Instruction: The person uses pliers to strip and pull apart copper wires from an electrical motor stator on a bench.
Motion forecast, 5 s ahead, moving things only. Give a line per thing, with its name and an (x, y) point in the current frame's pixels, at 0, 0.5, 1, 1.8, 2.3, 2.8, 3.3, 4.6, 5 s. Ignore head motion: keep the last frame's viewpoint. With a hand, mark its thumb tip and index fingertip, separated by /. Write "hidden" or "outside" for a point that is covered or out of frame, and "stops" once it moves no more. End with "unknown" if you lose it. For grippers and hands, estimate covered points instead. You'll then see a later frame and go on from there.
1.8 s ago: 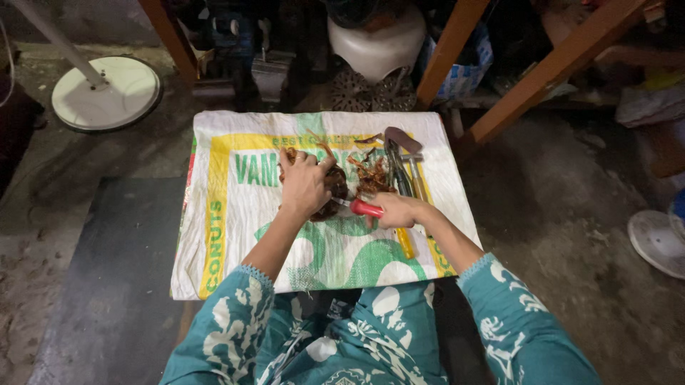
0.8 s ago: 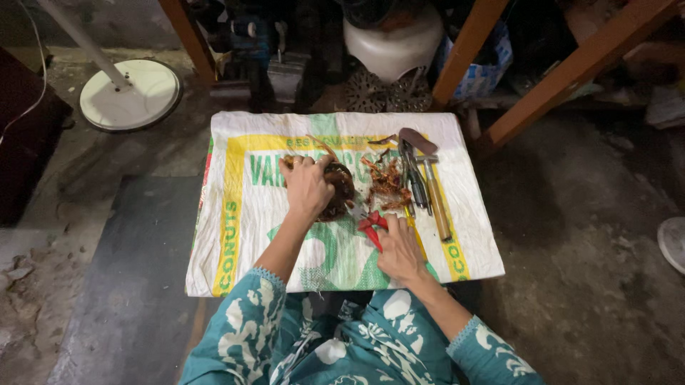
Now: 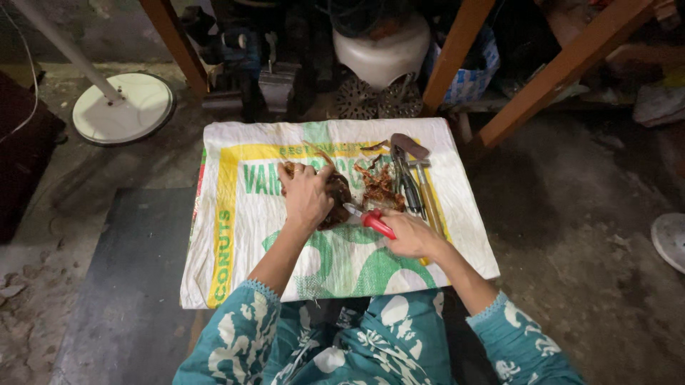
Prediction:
red-handled pliers: (371, 219) (371, 208) (364, 208) (365, 208) (364, 221) (351, 217) (352, 213) (372, 230) (360, 225)
left hand: (327, 196)/(329, 167) (331, 199)/(339, 169) (341, 199)/(350, 176) (329, 196)/(335, 168) (328, 195)/(334, 164) (325, 198)/(331, 167) (325, 196)/(327, 166) (317, 190)/(314, 166) (318, 192)/(315, 165)
right hand: (387, 241)/(383, 230) (398, 228)/(377, 226) (387, 228)/(383, 223) (388, 227)/(374, 225) (381, 242)/(378, 233) (365, 240)/(366, 240) (367, 242)/(361, 240) (390, 257)/(383, 235) (376, 248)/(370, 230)

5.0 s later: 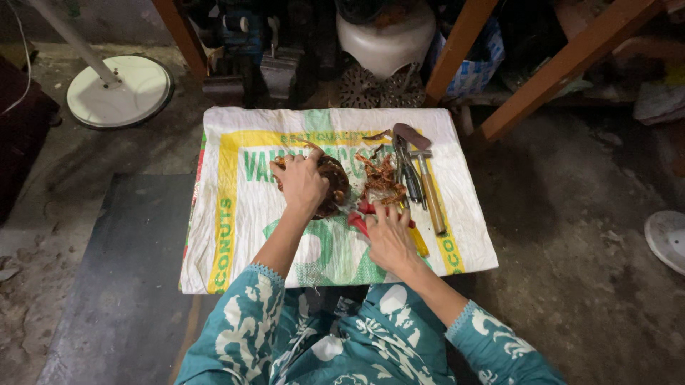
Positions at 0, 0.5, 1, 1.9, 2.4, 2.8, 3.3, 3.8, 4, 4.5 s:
red-handled pliers: (362, 215) (365, 220) (363, 207) (368, 212) (372, 200) (374, 200) (391, 229) (418, 184) (402, 187) (391, 196)
round motor stator with copper windings: (322, 187) (322, 185) (320, 184) (323, 172) stops
left hand: (320, 181)/(317, 154) (321, 181)/(321, 150) (316, 179)/(318, 149) (320, 156)/(320, 141) (320, 151)/(320, 139) (321, 152)/(321, 144) (323, 151)/(323, 141) (318, 151)/(317, 141) stops
right hand: (378, 238)/(371, 220) (373, 253)/(368, 244) (380, 242)/(373, 235) (378, 245)/(371, 236) (379, 235)/(373, 227) (381, 236)/(376, 226) (401, 271)/(396, 259) (424, 220)/(411, 206) (408, 218)/(386, 198) (398, 242)/(375, 216)

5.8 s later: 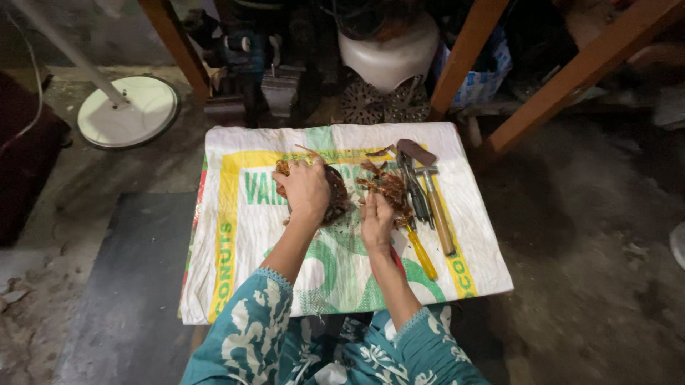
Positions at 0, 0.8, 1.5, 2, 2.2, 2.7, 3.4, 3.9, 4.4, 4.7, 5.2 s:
red-handled pliers: (394, 255) (394, 255) (394, 255) (394, 255) (394, 255) (381, 238) (377, 236) (373, 239) (373, 240) (369, 244) (364, 236)
left hand: (315, 174)/(315, 162) (311, 176)/(309, 160) (305, 180)/(305, 165) (321, 191)/(304, 161) (332, 182)/(306, 161) (334, 178)/(320, 163) (332, 200)/(332, 163) (344, 186)/(338, 168) (341, 169)/(337, 166) (338, 171)/(335, 167) (337, 173)/(332, 170)
right hand: (372, 194)/(362, 203) (393, 192)/(383, 188) (377, 188)/(382, 179) (377, 189)/(375, 182) (371, 202)/(396, 184) (365, 259)/(383, 233) (359, 255)/(380, 249) (373, 253)/(386, 246) (380, 273)/(380, 267) (388, 272)/(389, 258) (381, 262)/(382, 247)

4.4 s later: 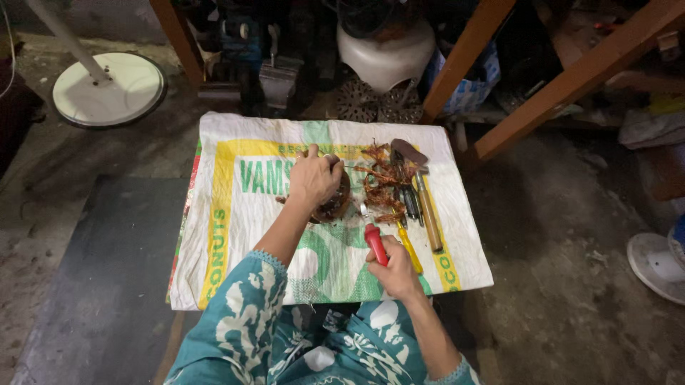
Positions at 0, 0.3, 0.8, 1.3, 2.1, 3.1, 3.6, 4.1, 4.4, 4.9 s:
red-handled pliers: (372, 233) (368, 238) (364, 229) (364, 224) (361, 219) (369, 218) (363, 216) (362, 216) (361, 218) (364, 225)
left hand: (341, 163)/(336, 160) (338, 165)/(335, 161) (337, 167)/(332, 164) (339, 167)/(332, 164) (342, 165)/(335, 164) (340, 177)/(330, 160) (339, 173)/(328, 159) (340, 173)/(329, 159) (338, 177)/(327, 161) (340, 180)/(334, 163)
right hand: (371, 266)/(371, 260) (378, 266)/(379, 253) (372, 256)/(374, 242) (366, 252)/(372, 237) (368, 244)/(372, 233) (379, 244)/(369, 241) (371, 240)/(374, 225) (372, 240)/(374, 227) (375, 239)/(374, 242) (385, 249)/(375, 245)

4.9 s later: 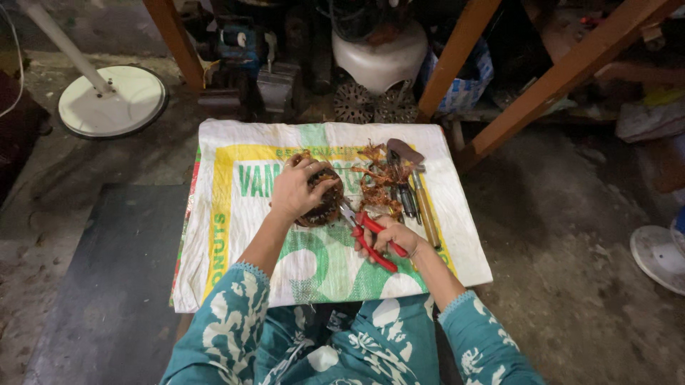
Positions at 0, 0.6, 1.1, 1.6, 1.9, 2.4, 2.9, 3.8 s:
left hand: (335, 183)/(328, 166) (330, 176)/(314, 165) (329, 175)/(313, 165) (329, 175)/(312, 166) (328, 175)/(311, 166) (327, 178)/(313, 165) (330, 180)/(314, 164) (326, 188)/(320, 168)
right hand: (383, 248)/(373, 245) (364, 249)/(363, 234) (365, 254)/(372, 240) (361, 250)/(368, 236) (356, 247)/(364, 227) (357, 241)/(361, 227) (364, 238)/(365, 219) (382, 237)/(374, 237)

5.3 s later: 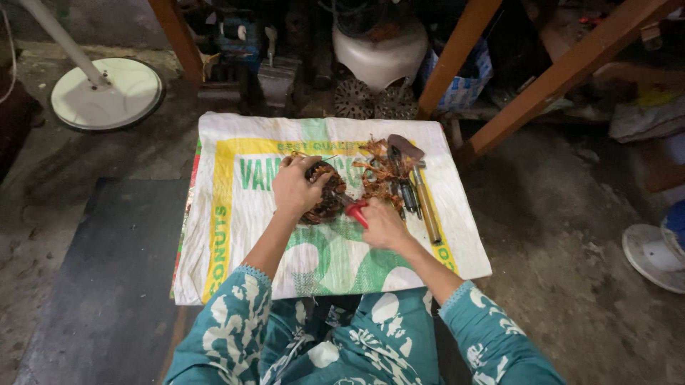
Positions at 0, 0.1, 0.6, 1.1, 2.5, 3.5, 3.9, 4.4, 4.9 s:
red-handled pliers: (356, 209) (357, 209) (359, 206) (360, 219) (367, 219) (357, 209) (358, 211) (363, 213) (364, 214)
left hand: (329, 176)/(318, 158) (331, 175)/(319, 158) (327, 174)/(320, 158) (336, 179)/(309, 160) (334, 184)/(317, 162) (333, 172)/(302, 164) (334, 173)/(303, 164) (335, 180)/(310, 163) (337, 185)/(315, 166)
right hand: (368, 231)/(368, 223) (373, 227)/(371, 223) (373, 224)/(364, 219) (363, 239)/(370, 227) (373, 237)/(371, 239) (366, 227)/(373, 216) (372, 233)/(371, 224) (383, 234)/(385, 227) (384, 236)/(386, 231)

